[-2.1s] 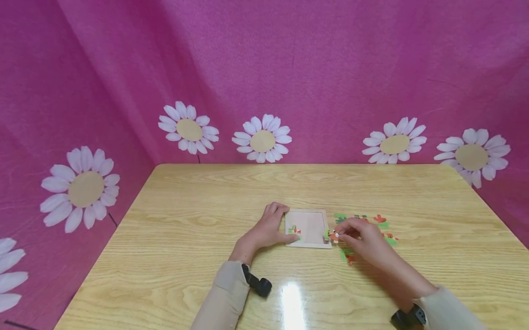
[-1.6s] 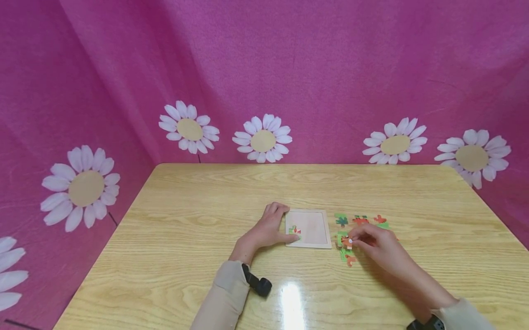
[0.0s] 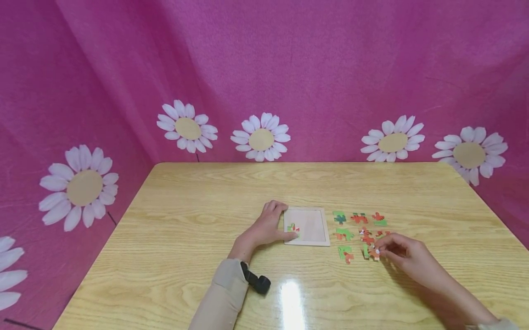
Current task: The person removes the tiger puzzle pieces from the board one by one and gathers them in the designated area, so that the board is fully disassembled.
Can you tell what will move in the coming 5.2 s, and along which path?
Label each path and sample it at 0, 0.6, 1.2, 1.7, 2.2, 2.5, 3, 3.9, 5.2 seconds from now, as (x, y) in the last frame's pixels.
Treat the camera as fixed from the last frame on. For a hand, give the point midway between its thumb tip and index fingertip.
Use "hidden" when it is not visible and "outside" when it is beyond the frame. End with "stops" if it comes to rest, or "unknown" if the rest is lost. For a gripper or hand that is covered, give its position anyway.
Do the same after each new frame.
right hand: (376, 246) (376, 246) (371, 245) (347, 238) (326, 229) (314, 226) (299, 225) (297, 226) (305, 222)

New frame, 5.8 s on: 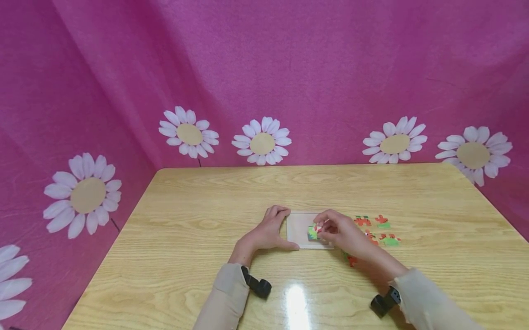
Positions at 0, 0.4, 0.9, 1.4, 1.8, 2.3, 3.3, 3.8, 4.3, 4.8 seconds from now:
green and yellow corner puzzle piece: (314, 233) (321, 234) (335, 236) (348, 241) (357, 243) (371, 249) (397, 257) stops
right hand: (317, 226) (324, 228) (336, 230) (349, 233) (360, 237) (372, 242) (396, 248) stops

